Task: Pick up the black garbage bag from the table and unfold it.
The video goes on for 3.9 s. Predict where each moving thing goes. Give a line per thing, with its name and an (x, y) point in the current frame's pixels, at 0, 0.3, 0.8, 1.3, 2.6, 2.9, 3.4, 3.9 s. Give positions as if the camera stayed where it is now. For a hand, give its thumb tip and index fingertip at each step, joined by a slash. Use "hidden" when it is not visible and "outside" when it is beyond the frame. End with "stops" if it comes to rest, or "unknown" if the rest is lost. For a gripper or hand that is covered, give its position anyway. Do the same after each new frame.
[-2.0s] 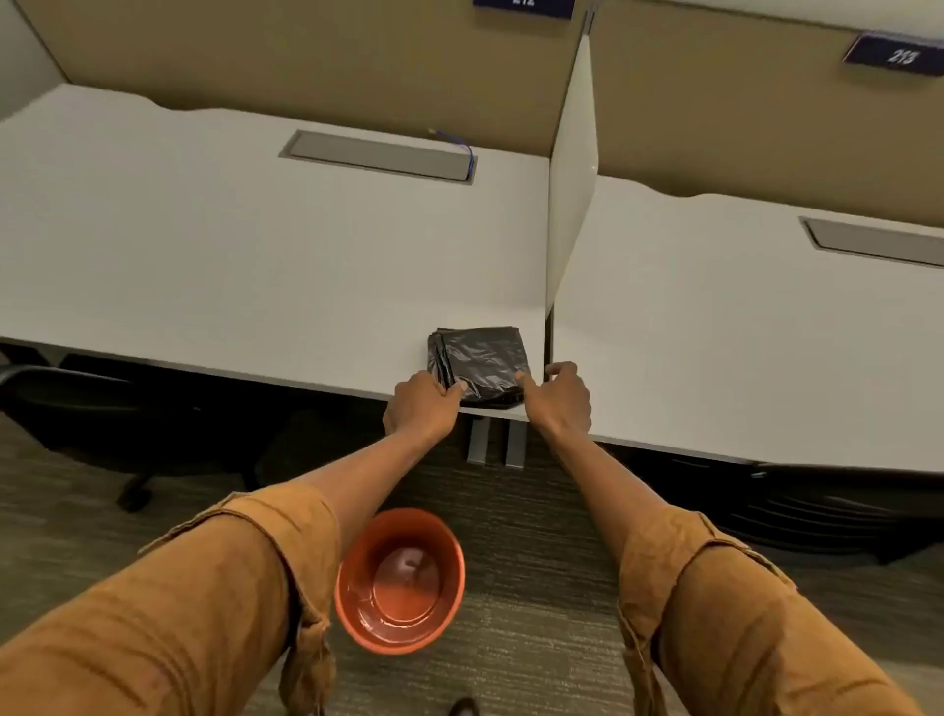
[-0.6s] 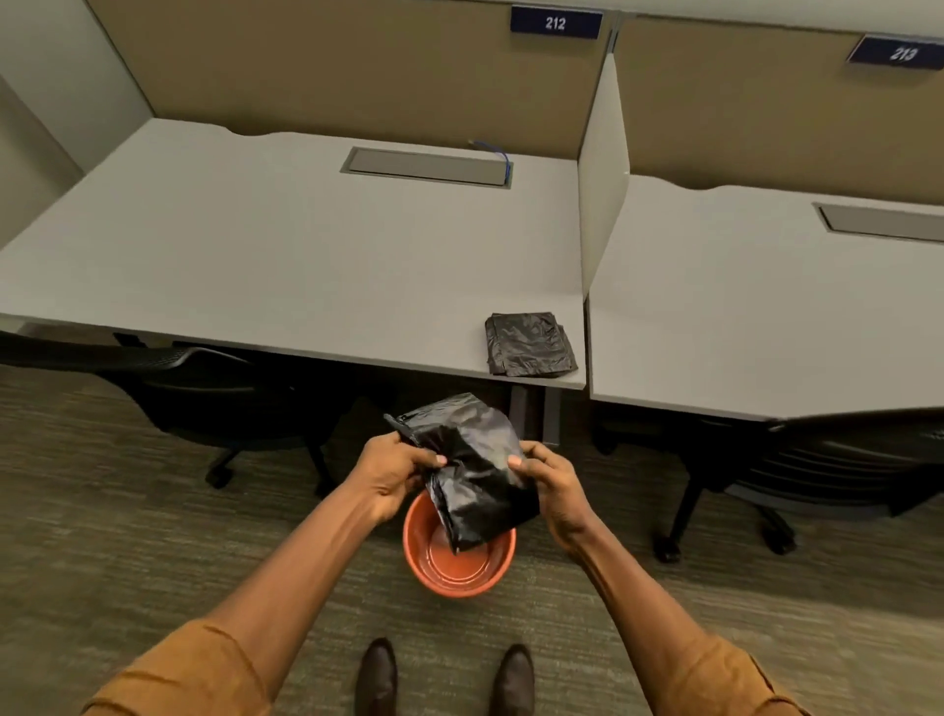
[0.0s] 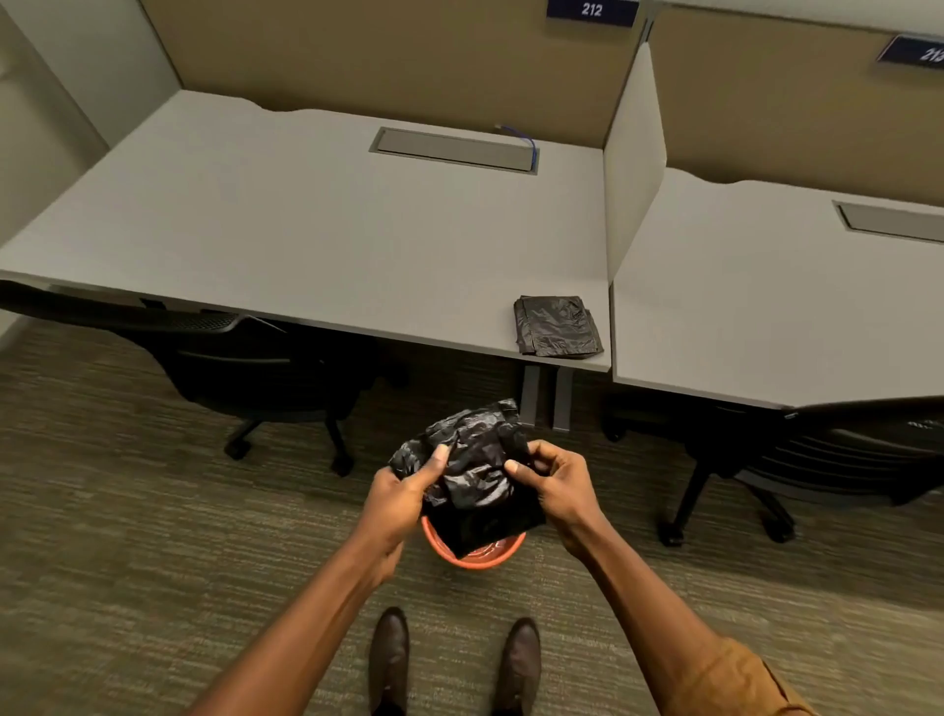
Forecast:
black garbage bag: (470, 472) (466, 457) (427, 459) (460, 462) (455, 490) (457, 474) (474, 454) (482, 479)
left hand: (447, 451)/(454, 452) (408, 436)/(417, 439) (429, 445)/(417, 428) (461, 471)/(443, 474) (409, 429)/(357, 436) (416, 406)/(451, 446) (416, 452)/(428, 440) (401, 438)/(412, 449)
right hand: (508, 468)/(506, 456) (523, 459)/(508, 452) (517, 430)/(535, 437) (498, 437)/(491, 429) (490, 468)/(510, 467) (473, 482)/(500, 475) (547, 460)/(564, 468) (582, 497)/(575, 478)

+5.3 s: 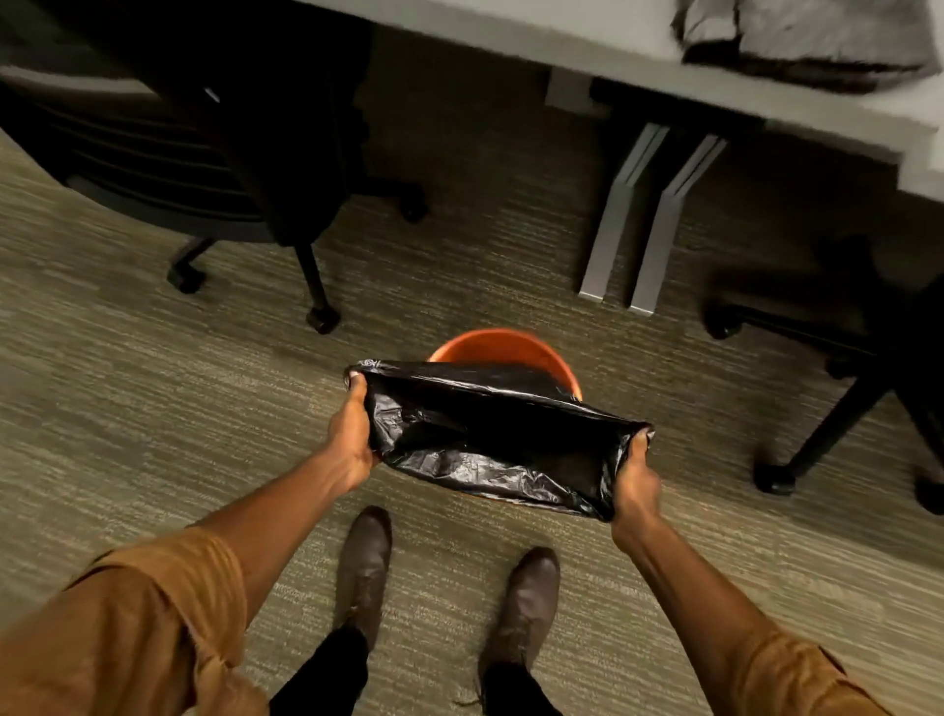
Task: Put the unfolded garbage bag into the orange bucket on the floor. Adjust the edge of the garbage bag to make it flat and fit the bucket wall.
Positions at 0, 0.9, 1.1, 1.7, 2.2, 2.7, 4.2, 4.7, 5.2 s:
black garbage bag: (499, 438) (502, 431) (498, 426) (496, 425) (498, 417) stops
left hand: (365, 370)/(397, 394) (411, 373)/(413, 417) (412, 360)/(416, 394) (413, 360)/(411, 360) (429, 346)/(415, 363) (437, 332)/(421, 356) (449, 406)/(426, 389) (436, 406)/(409, 427) (437, 463)/(429, 439)
right hand: (640, 428)/(603, 458) (601, 418)/(577, 434) (586, 419)/(585, 425) (589, 393)/(587, 380) (580, 365)/(582, 372) (565, 348)/(575, 374) (536, 427)/(565, 403) (540, 434)/(586, 444) (525, 483)/(556, 460)

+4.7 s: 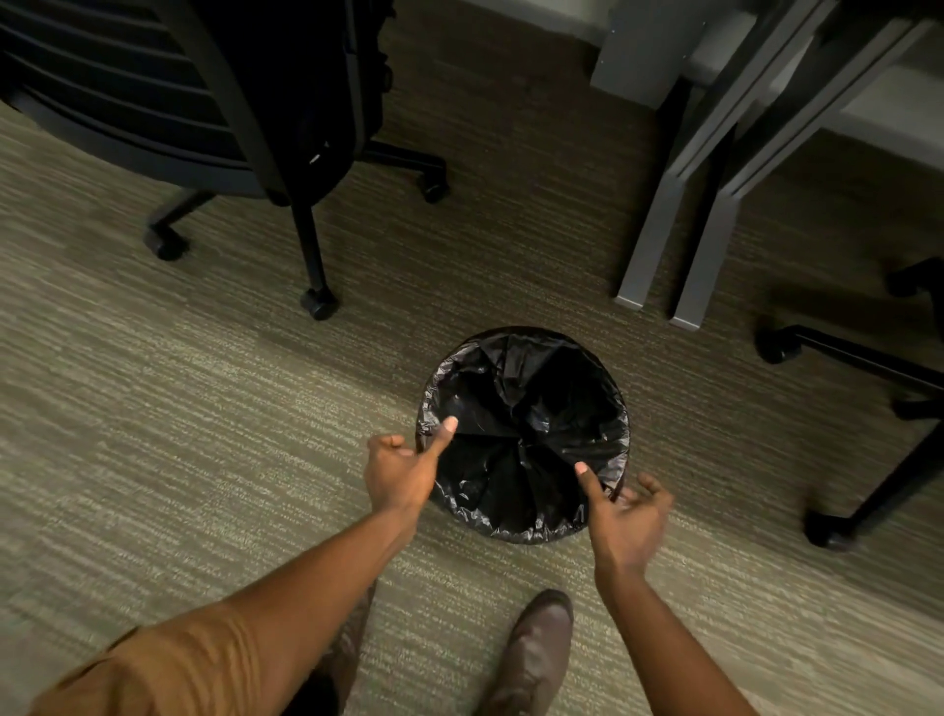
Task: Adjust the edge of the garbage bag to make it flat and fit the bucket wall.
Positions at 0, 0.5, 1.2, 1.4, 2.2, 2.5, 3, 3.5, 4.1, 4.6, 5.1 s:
black garbage bag: (524, 435) (522, 434) (524, 434) (525, 432) (522, 427) (522, 428) (523, 428) (523, 431) (525, 429) (524, 431) (548, 387)
orange plastic bucket: (524, 435) (524, 435) (524, 435) (524, 435) (524, 435) (524, 435) (524, 435) (524, 435) (524, 435) (523, 431) (546, 387)
left hand: (451, 420)/(414, 441) (445, 489)/(436, 457) (468, 486)/(471, 470) (455, 428)/(476, 436) (519, 492)/(501, 459) (504, 488)/(475, 438) (513, 502)/(466, 440) (550, 565)/(507, 500) (461, 440)/(432, 413) (436, 449)/(422, 441) (457, 409)/(442, 402)
right hand: (578, 465)/(632, 480) (552, 522)/(589, 495) (536, 498)/(564, 483) (535, 506)/(562, 476) (541, 488)/(556, 445) (523, 494)/(530, 473) (526, 481)/(546, 461) (498, 413)/(499, 365) (582, 459)/(612, 422) (579, 505)/(613, 490) (612, 458)/(644, 441)

